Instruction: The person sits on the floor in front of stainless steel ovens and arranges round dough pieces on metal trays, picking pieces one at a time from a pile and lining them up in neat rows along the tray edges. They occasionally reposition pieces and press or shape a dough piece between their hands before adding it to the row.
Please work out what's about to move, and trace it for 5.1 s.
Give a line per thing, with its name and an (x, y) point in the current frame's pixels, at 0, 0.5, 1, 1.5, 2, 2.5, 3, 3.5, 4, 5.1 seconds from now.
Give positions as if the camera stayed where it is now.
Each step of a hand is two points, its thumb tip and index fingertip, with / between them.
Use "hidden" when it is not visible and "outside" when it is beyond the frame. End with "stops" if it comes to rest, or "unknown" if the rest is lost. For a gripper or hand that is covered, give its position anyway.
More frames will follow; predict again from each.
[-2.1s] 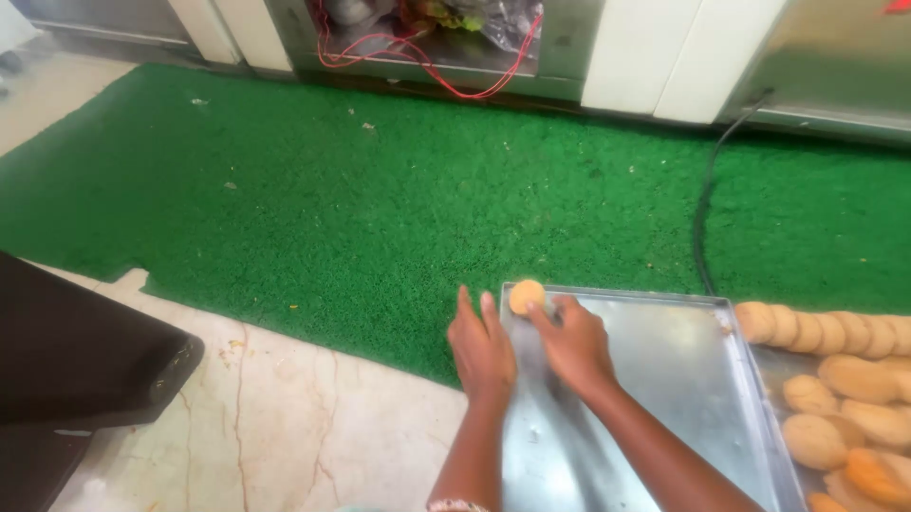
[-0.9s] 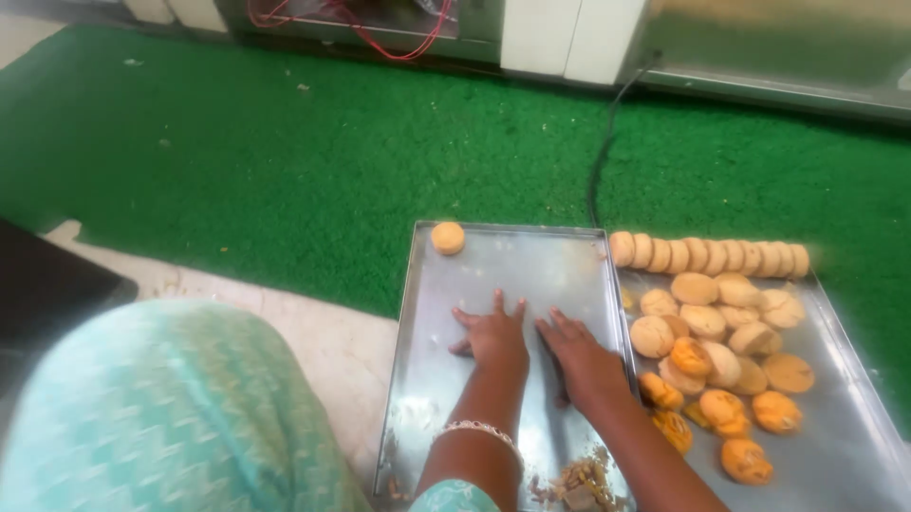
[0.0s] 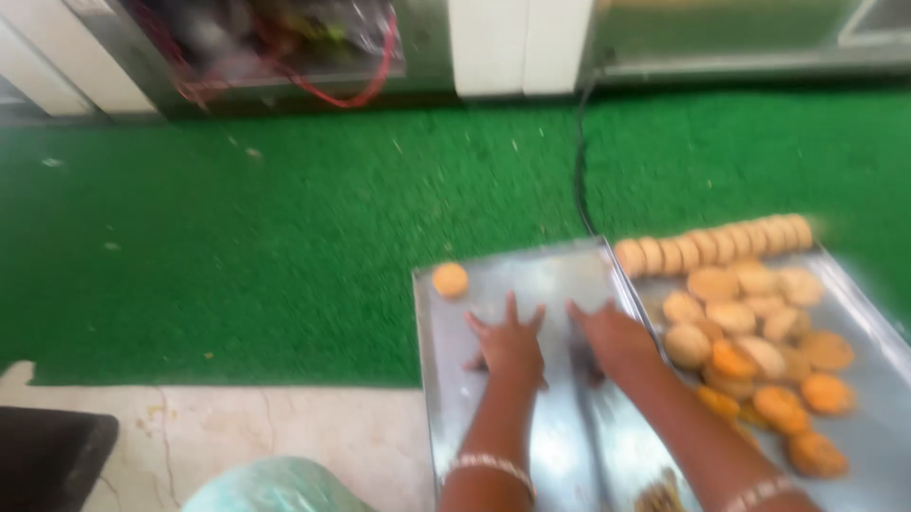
round pale dough piece: (450, 280) (450, 280) (450, 280) (450, 280) (450, 280) (450, 280) (450, 280) (453, 280) (438, 283) (415, 282)
round pale dough piece with a crack: (629, 257) (629, 257) (629, 257) (632, 256) (635, 255) (637, 253) (564, 285) (488, 289) (454, 289) (429, 279)
left hand: (538, 394)/(540, 304) (537, 340)/(536, 314) (660, 291)/(651, 268) (656, 282)/(630, 229) (631, 268)/(630, 242) (628, 270)/(616, 208) (574, 311)/(567, 247) (448, 305)/(441, 261) (441, 298)/(433, 265) (425, 300)/(420, 258)
right hand: (601, 358)/(569, 304) (595, 358)/(570, 316) (653, 262)/(662, 225) (662, 264)/(643, 231) (661, 274)/(642, 235) (649, 280)/(639, 234) (575, 313)/(577, 273) (500, 309)/(492, 261) (461, 308)/(458, 265) (449, 291)/(438, 259)

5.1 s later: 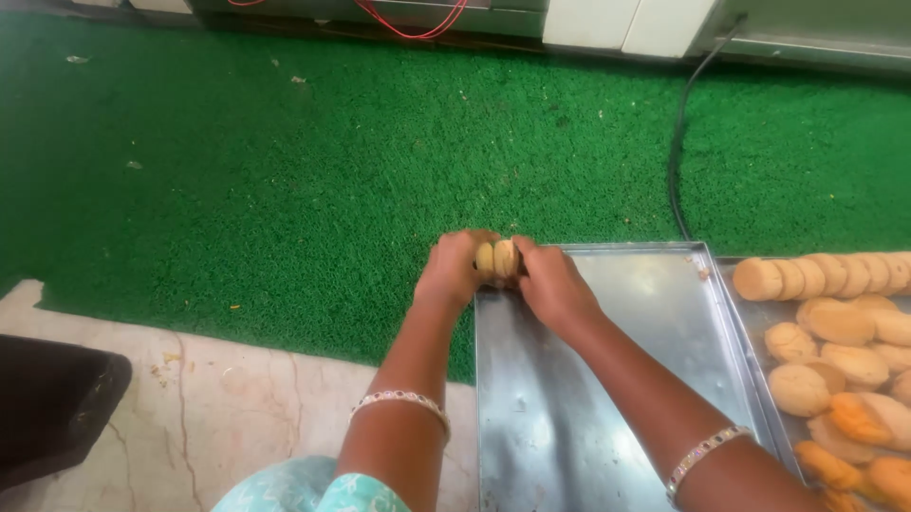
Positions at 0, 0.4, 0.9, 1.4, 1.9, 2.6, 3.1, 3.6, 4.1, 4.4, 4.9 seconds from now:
round pale dough piece: (485, 260) (487, 262) (483, 259) hidden hidden (500, 277) stops
round pale dough piece with a crack: (504, 259) (506, 262) (505, 257) (508, 263) (504, 261) (523, 275) stops
round pale dough piece: (756, 279) (756, 279) (756, 279) (756, 279) (756, 279) (756, 279) (756, 279) (768, 275) (781, 272) (782, 272) (685, 270)
left hand: (493, 281)/(494, 233) (505, 300)/(500, 228) (500, 285)/(498, 239) (517, 290)/(516, 236) (511, 285)/(513, 237) (667, 307)/(656, 238) (793, 342)/(780, 286) (809, 331)/(770, 273) (755, 288)/(748, 255) (763, 284)/(743, 237) (686, 285)/(675, 249)
right hand: (527, 277)/(517, 237) (526, 287)/(522, 228) (520, 293)/(519, 230) (533, 277)/(528, 240) (553, 280)/(546, 256) (671, 282)/(668, 247) (841, 331)/(828, 294) (859, 315)/(855, 296) (828, 301)/(801, 245) (821, 299)/(797, 241) (685, 304)/(688, 250)

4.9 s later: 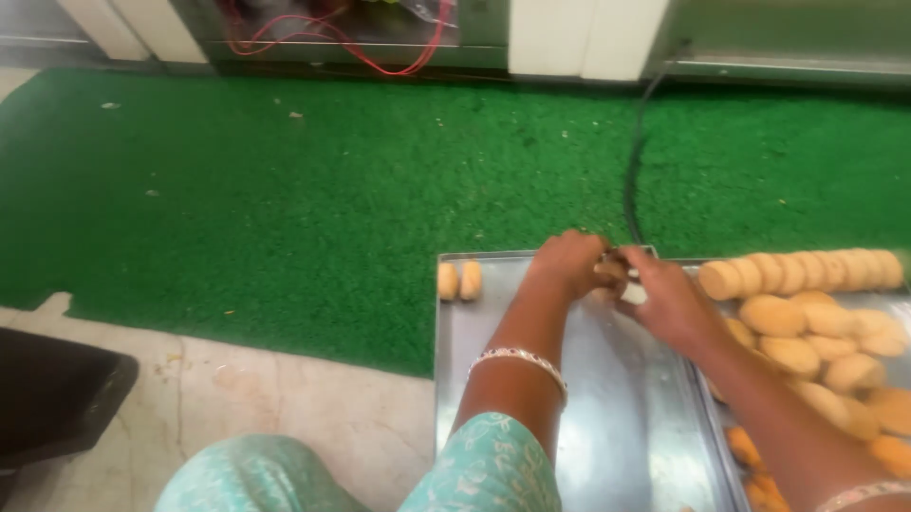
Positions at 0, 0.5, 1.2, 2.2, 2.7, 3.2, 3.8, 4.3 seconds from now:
round pale dough piece: (447, 280) hidden hidden (431, 271) (435, 272) (439, 274) hidden hidden
round pale dough piece with a crack: (471, 280) (461, 279) (452, 272) stops
round pale dough piece: (609, 273) (507, 277) (461, 271) stops
left hand: (615, 288)/(609, 255) (462, 310)/(472, 260) (448, 293)/(456, 259) (440, 295)/(448, 260) (439, 301)/(455, 243) (448, 301)/(456, 257) (466, 310)/(455, 240) (466, 294)/(461, 255)
right hand: (606, 303)/(609, 254) (506, 295)/(503, 252) (477, 286)/(458, 246) (464, 288)/(455, 251) (468, 289)/(465, 260) (470, 283)/(461, 250) (471, 288)/(458, 239) (469, 275)/(466, 254)

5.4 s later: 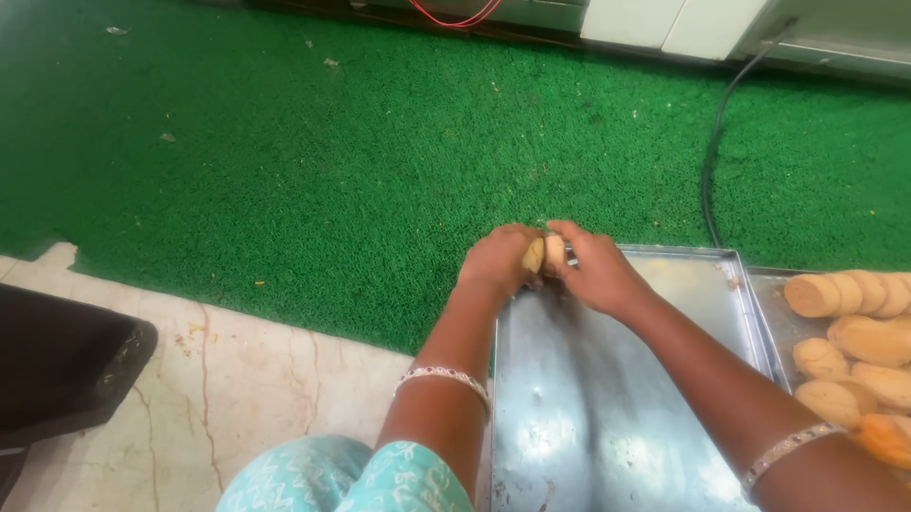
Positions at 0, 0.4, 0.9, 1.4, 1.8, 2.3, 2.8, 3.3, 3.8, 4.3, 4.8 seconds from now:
round pale dough piece with a crack: (534, 255) (534, 257) (533, 256) (532, 255) (531, 254) (535, 266) (535, 265) (553, 273) stops
round pale dough piece: (554, 253) (557, 254) (557, 265) (550, 259) (550, 255) (554, 267) (555, 267) (577, 282) stops
round pale dough piece: (810, 296) (810, 296) (810, 296) (810, 296) (810, 296) (810, 296) (810, 296) (816, 295) (821, 294) (827, 293) (715, 298)
left hand: (533, 286)/(543, 238) (539, 291)/(543, 227) (552, 295)/(567, 226) (541, 275)/(551, 231) (542, 272)/(551, 235) (548, 290)/(555, 247) (552, 292)/(552, 231) (710, 307)/(687, 217) (808, 302)/(815, 263) (791, 328)/(800, 262) (680, 321)/(700, 263)
right hand: (555, 266)/(550, 223) (556, 270)/(559, 213) (584, 285)/(592, 226) (578, 303)/(572, 263) (570, 295)/(575, 246) (581, 300)/(587, 248) (650, 278)/(642, 254) (800, 298)/(784, 263) (860, 326)/(838, 269) (857, 322)/(838, 273) (706, 326)/(716, 276)

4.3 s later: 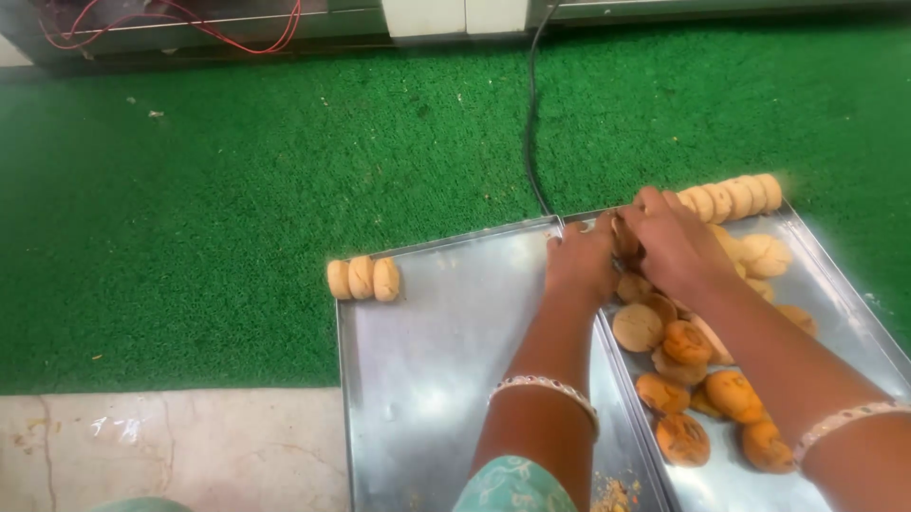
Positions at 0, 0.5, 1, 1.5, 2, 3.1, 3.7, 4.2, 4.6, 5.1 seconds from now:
round pale dough piece: (625, 238) (519, 266) (418, 279) (406, 271) (409, 268) (407, 264) stops
left hand: (611, 275)/(606, 215) (506, 293)/(512, 236) (400, 321)/(393, 241) (397, 308)/(399, 255) (400, 300)/(396, 248) (396, 311)/(377, 219) (423, 222)/(403, 213) (605, 242)/(594, 199) (629, 245)/(631, 206) (619, 249)/(623, 217)
right hand: (646, 258)/(624, 218) (517, 293)/(517, 246) (423, 304)/(413, 248) (413, 285)/(409, 253) (413, 287)/(412, 243) (414, 291)/(396, 221) (523, 268)/(500, 194) (647, 255)/(632, 204) (677, 248)/(648, 196) (680, 241)/(654, 207)

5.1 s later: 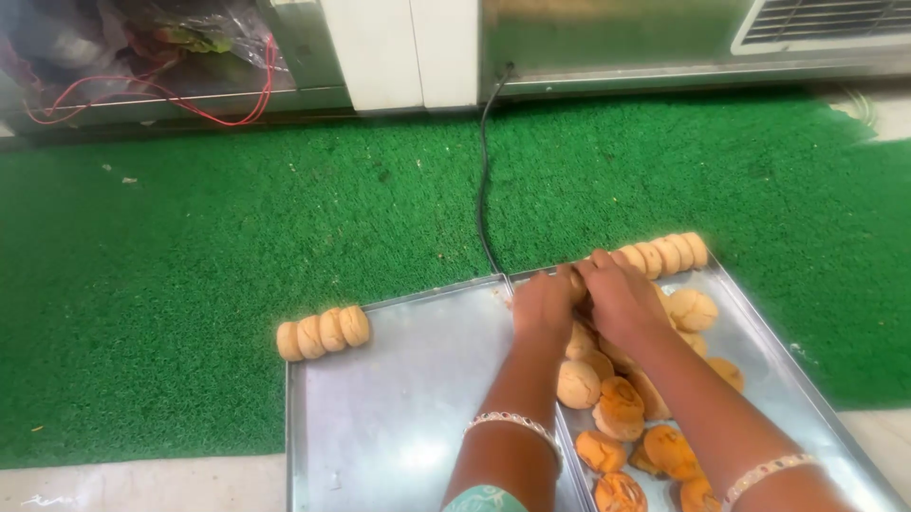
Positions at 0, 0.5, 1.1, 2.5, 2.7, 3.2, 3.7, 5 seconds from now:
round pale dough piece: (575, 284) (523, 291) (374, 325) stops
left hand: (556, 306)/(559, 275) (518, 325)/(524, 276) (362, 356)/(357, 286) (378, 342)/(372, 315) (375, 336)/(372, 319) (347, 368)/(335, 278) (329, 389)/(296, 296) (390, 370)/(358, 295)
right hand: (605, 299)/(580, 268) (522, 318)/(532, 276) (380, 342)/(376, 305) (394, 324)/(371, 292) (401, 325)/(372, 293) (392, 345)/(384, 292) (419, 332)/(396, 292) (381, 336)/(371, 293)

